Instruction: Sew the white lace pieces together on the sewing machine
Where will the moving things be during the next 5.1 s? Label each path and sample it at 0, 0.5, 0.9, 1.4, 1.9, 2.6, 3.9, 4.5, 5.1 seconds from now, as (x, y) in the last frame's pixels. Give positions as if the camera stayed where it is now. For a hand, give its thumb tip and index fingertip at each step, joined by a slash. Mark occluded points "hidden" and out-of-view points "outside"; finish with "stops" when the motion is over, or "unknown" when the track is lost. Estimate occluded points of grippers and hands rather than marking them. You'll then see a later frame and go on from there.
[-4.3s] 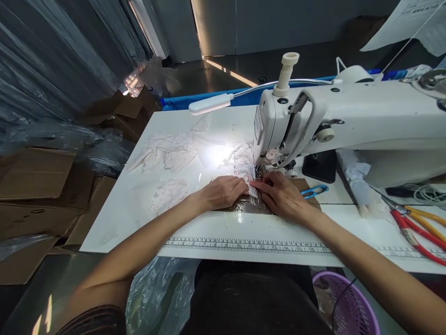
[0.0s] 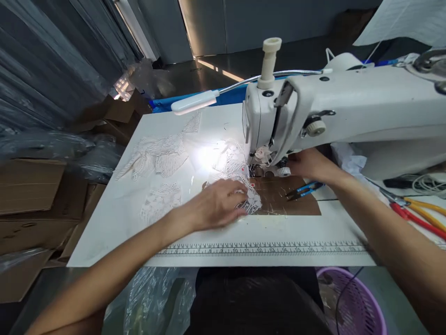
left hand: (245, 207)/(245, 195) (245, 201)/(248, 200) (244, 199)/(246, 200) (246, 204)/(246, 205) (249, 207)/(253, 205) (249, 205)/(250, 205) (248, 204)/(246, 192) (252, 212)/(251, 191) (244, 195)/(239, 192)
right hand: (274, 165)/(275, 167) (264, 199)/(251, 191) (267, 213)/(251, 210) (263, 200)/(249, 191) (263, 200)/(250, 190) (265, 202)/(250, 193) (265, 208)/(250, 203) stops

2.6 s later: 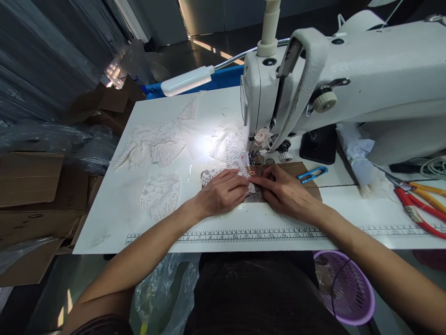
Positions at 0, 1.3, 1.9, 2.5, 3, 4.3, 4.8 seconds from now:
left hand: (248, 193)/(250, 193) (248, 192)/(245, 180) (252, 200)/(251, 179) (243, 183)/(238, 180) (249, 193)/(247, 179) (250, 195)/(246, 178) (251, 192)/(249, 175)
right hand: (264, 190)/(249, 181) (265, 196)/(250, 191) (265, 196)/(250, 191) (265, 195)/(250, 192) (265, 196)/(250, 192) (264, 196)/(250, 192) (263, 192)/(249, 187)

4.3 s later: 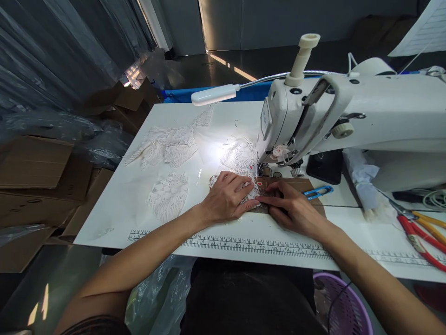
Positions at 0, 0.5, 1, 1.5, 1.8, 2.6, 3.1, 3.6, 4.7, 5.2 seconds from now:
left hand: (257, 204)/(255, 188) (259, 201)/(258, 185) (255, 187)/(259, 176) (255, 187)/(259, 176) (254, 187)/(259, 177) (253, 186)/(259, 179) (254, 186)/(257, 176) (254, 185)/(253, 177) (253, 184)/(253, 175) (249, 161)/(247, 157)
right hand: (271, 207)/(257, 202) (270, 204)/(256, 197) (269, 197)/(256, 189) stops

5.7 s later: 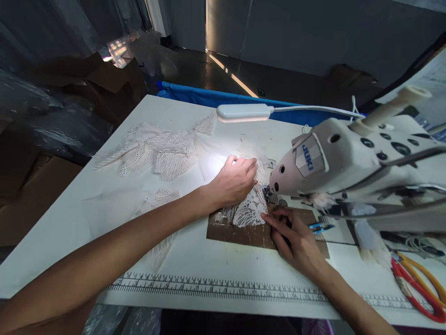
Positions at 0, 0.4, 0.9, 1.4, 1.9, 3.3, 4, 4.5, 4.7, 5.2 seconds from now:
white lace piece with mesh panel: (249, 195) (250, 188) (248, 186) (250, 184) (251, 183) (252, 184) (250, 181) (249, 178) (250, 176) (254, 178)
left hand: (258, 184)/(255, 175) (269, 224)/(265, 207) (266, 223)/(267, 207) (266, 226)/(270, 207) (264, 222)/(269, 206) (268, 225)/(268, 210) (267, 223)/(269, 209) (264, 213)/(269, 202) (265, 216)/(267, 199) (265, 204)/(266, 207)
right hand: (276, 230)/(262, 218) (277, 231)/(263, 218) (275, 232)/(263, 218) (275, 232)/(264, 218) (277, 232)/(264, 218) (276, 230)/(264, 217) (276, 229)/(264, 215) (275, 220)/(263, 206) (277, 219)/(265, 206) (286, 215)/(278, 208)

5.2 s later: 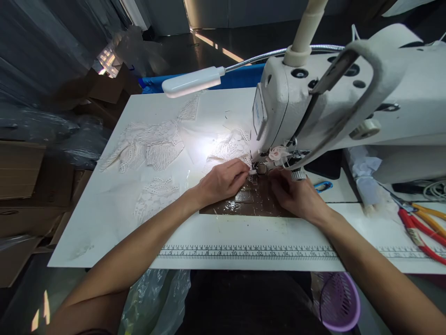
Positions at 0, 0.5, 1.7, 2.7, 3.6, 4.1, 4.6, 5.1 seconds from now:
blue thread snips: (320, 187) (320, 187) (320, 187) (308, 194) (262, 173) (258, 171) (256, 170) (294, 203)
left hand: (247, 175)/(250, 178) (251, 183)/(252, 183) (253, 185)/(253, 185) (250, 184)/(254, 187) (251, 176)/(250, 163) (248, 173)/(252, 163) (247, 175)/(253, 166) (245, 192)/(248, 181)
right hand: (273, 183)/(266, 178) (265, 194)/(253, 186) (276, 183)/(266, 183) (312, 198)/(300, 188) (261, 179)/(267, 177) (255, 175)/(261, 172) (254, 175)/(261, 173) (292, 207)/(292, 202)

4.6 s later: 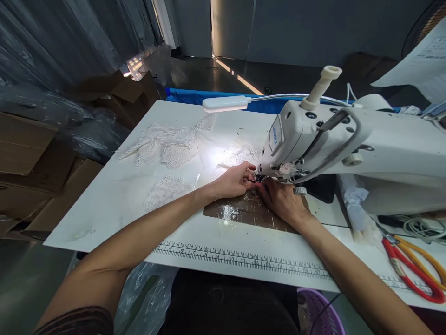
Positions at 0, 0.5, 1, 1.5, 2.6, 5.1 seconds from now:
white lace piece with mesh panel: (241, 158) (246, 167) (248, 166) (245, 165) (242, 161) (249, 155)
blue thread snips: (259, 183) (290, 219) (312, 215) stops
white lace piece: (166, 192) (166, 192) (166, 192) (166, 192) (166, 192) (244, 231)
left hand: (252, 186)/(258, 179) (250, 200)/(253, 191) (255, 193)/(254, 195) (255, 194)/(254, 196) (252, 202)/(254, 186) (248, 242)/(245, 231)
right hand: (259, 186)/(264, 187) (290, 220)/(290, 217) (272, 195)/(263, 192) (268, 201)/(257, 195) (270, 198)/(264, 190) (292, 303)/(281, 290)

